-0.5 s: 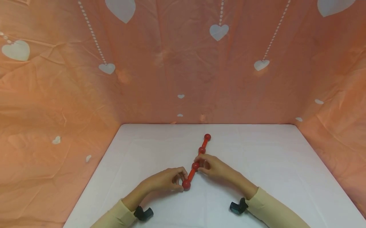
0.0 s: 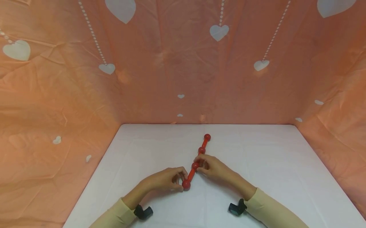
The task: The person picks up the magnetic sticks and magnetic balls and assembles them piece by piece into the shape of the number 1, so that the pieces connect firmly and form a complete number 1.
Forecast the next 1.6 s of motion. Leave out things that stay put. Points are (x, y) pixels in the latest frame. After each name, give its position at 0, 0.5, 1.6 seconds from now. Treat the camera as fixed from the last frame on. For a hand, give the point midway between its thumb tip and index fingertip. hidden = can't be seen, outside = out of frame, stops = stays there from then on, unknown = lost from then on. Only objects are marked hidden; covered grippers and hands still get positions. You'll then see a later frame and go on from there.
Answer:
left hand: (182, 186) (186, 186) (196, 183)

